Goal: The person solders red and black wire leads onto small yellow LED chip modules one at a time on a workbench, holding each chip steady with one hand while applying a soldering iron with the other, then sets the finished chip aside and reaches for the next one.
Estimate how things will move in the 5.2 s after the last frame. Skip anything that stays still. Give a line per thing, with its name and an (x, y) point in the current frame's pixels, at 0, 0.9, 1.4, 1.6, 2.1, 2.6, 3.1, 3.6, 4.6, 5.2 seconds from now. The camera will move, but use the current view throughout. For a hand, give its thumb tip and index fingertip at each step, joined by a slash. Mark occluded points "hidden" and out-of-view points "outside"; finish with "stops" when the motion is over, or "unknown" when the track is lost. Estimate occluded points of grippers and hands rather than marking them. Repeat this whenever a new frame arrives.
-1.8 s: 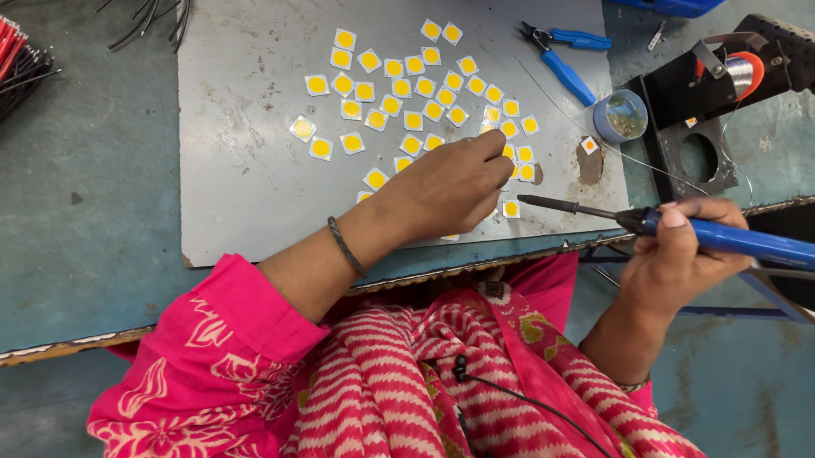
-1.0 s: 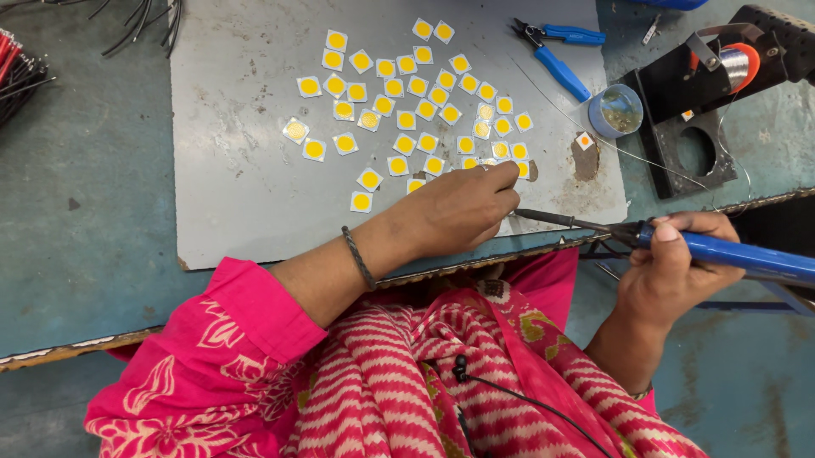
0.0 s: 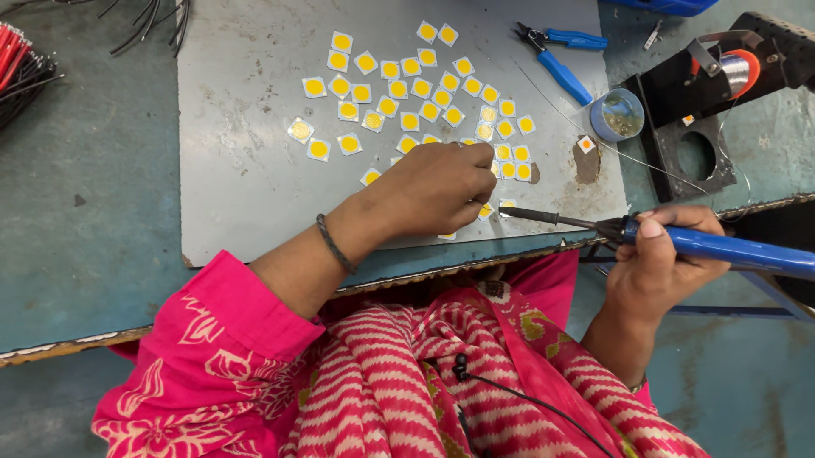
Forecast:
blue soldering iron: (672, 239) (671, 232) (650, 228) (642, 224) (650, 228) (646, 206) (629, 196) (613, 187) (648, 242) (596, 231)
left hand: (475, 203)/(471, 202) (461, 193)/(457, 190) (463, 199)/(463, 195) (461, 198)/(462, 195) (460, 165)/(461, 158) (442, 153)/(435, 140) (440, 176)/(430, 171) (443, 172)/(432, 170) (442, 151)/(435, 149) (428, 224)/(426, 223)
right hand: (653, 220)/(658, 228) (654, 215)/(663, 218) (630, 213)/(633, 218) (620, 211)/(623, 216) (630, 212)/(636, 217) (627, 192)/(630, 198) (609, 183)/(611, 187) (592, 174)/(595, 182) (634, 225)/(638, 230) (585, 215)/(591, 218)

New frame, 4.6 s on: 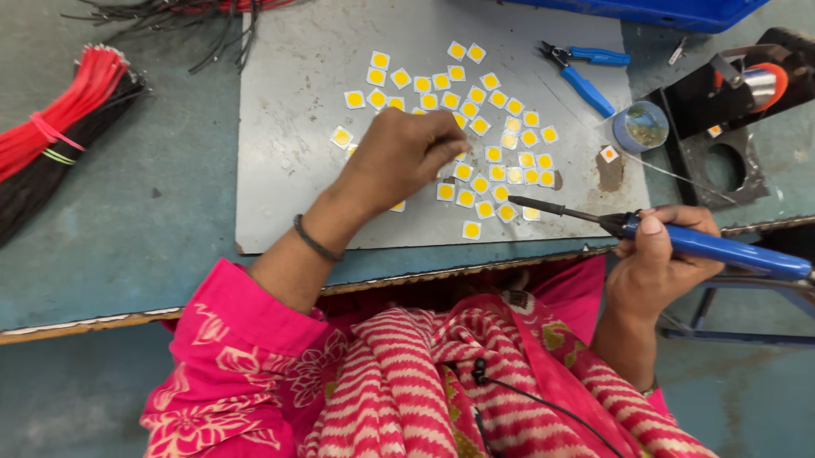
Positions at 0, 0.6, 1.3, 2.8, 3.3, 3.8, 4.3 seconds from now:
blue soldering iron: (667, 235) (613, 223) (603, 211) (631, 232) (644, 237) (627, 240) (620, 240)
left hand: (464, 145)/(457, 143) (449, 213)/(447, 211) (445, 221)/(432, 225) (481, 231)/(471, 234) (465, 231)/(460, 232) (468, 238)/(461, 236) (468, 236)/(461, 236)
right hand: (652, 218)/(658, 225) (601, 206)/(609, 210) (583, 195)/(590, 199) (609, 215)/(612, 224) (629, 221)/(633, 223) (606, 224)/(610, 231) (599, 224)/(604, 231)

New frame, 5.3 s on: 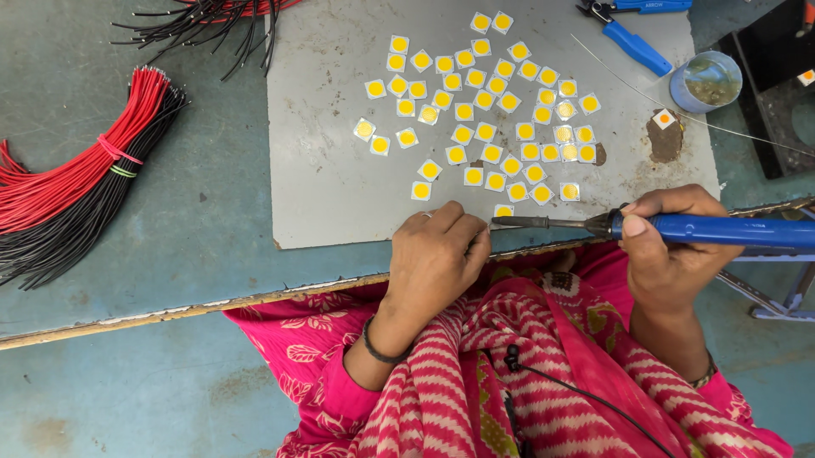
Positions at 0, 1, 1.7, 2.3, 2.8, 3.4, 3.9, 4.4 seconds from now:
blue soldering iron: (662, 228) (669, 196) (645, 180) (692, 220) (568, 289) (511, 346) (511, 286) (519, 208)
short piece of solder wire: (492, 226) (486, 193) hidden hidden hidden hidden (454, 291) (452, 228)
left hand: (484, 232)/(477, 234) (480, 200)/(475, 197) (481, 197)/(473, 195) (461, 194)/(457, 186) (447, 252)/(445, 245) (439, 313)/(438, 305) (445, 291)/(456, 289) (443, 233)/(459, 240)
right hand: (634, 215)/(643, 217) (644, 181)/(652, 187) (612, 168)/(621, 176) (661, 199)/(667, 203) (563, 308)/(566, 274) (491, 373)/(502, 360) (472, 321)/(502, 310) (479, 241)/(509, 229)

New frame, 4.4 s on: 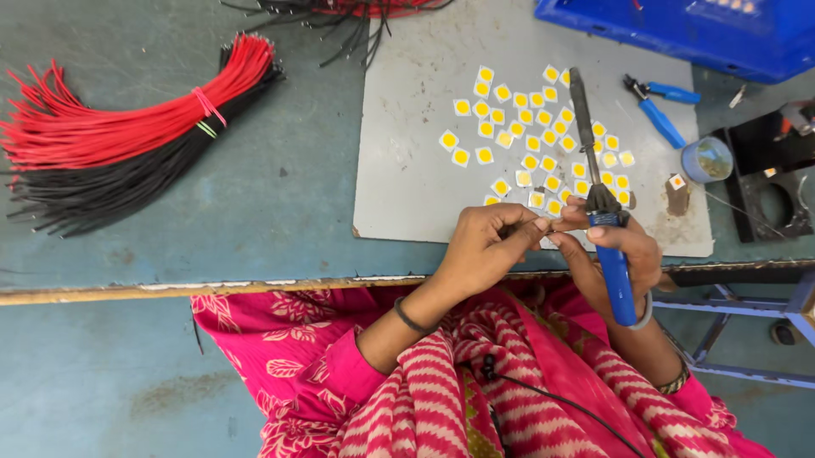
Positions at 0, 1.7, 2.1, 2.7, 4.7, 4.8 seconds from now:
blue soldering iron: (604, 214) hidden hidden (627, 204) (631, 192) (633, 190)
left hand: (546, 224)/(547, 233) (551, 193)/(549, 184) (241, 319)/(251, 317) (241, 306)/(243, 301) (222, 293)/(220, 293) (218, 292)/(216, 292)

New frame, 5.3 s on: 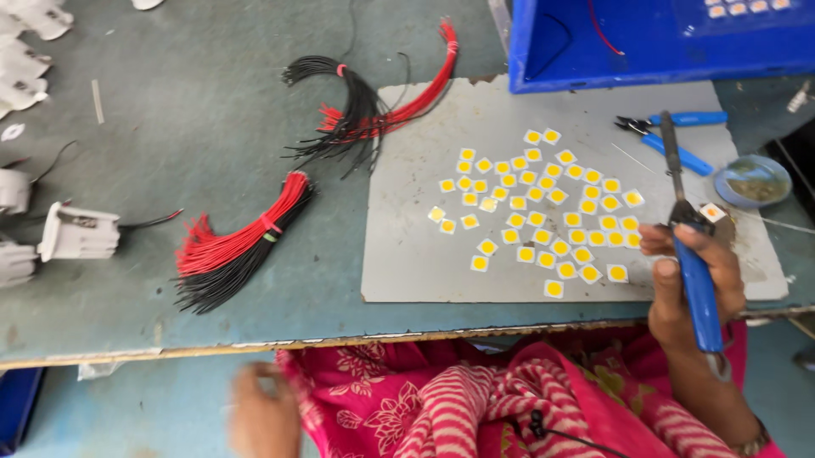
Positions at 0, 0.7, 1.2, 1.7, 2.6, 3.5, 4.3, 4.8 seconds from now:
blue soldering iron: (689, 233) (689, 231) (689, 230) (650, 216) (657, 162) (667, 159) (678, 174) (667, 172)
short piece of solder wire: hidden hidden hidden (481, 160) (515, 166) (519, 159) (538, 175) (536, 176)
left hand: (280, 376)/(270, 379) (594, 394)/(614, 405) (502, 176)/(501, 181) (472, 162)/(474, 164) (499, 177)/(499, 176) (505, 170)/(502, 169) (522, 185)/(522, 182) (522, 186)/(522, 182)
right hand: (660, 259)/(680, 242) (666, 254)/(652, 238) (671, 261)/(677, 234) (640, 247)/(666, 212) (654, 145)/(658, 157) (660, 144)/(665, 153) (667, 163)/(661, 173) (656, 157)/(652, 167)

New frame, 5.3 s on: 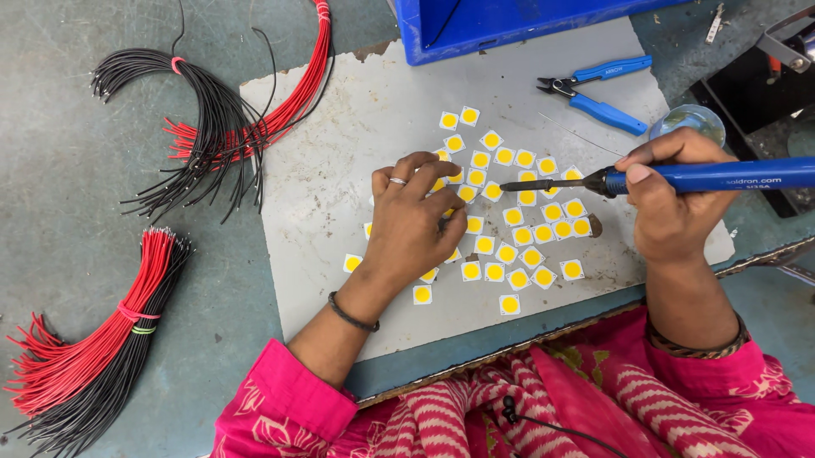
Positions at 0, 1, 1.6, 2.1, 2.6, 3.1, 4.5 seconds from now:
blue soldering iron: (655, 179) (643, 185) (637, 182) (637, 180) (626, 181) (641, 177) (643, 182)
short piece of solder wire: (453, 214) (476, 204) (474, 203) hidden hidden hidden hidden
left hand: (457, 212)/(456, 210) (459, 214)/(458, 211) (460, 210)/(456, 209) (456, 209)/(452, 208) (454, 206)/(450, 205) (436, 202)/(432, 200) (440, 215)/(438, 214)
right hand: (638, 166)/(632, 174) (622, 173)/(622, 178) (611, 170)/(612, 176) (611, 167)/(614, 172) (598, 171)/(599, 176) (616, 164)/(618, 170) (618, 169)/(621, 174)

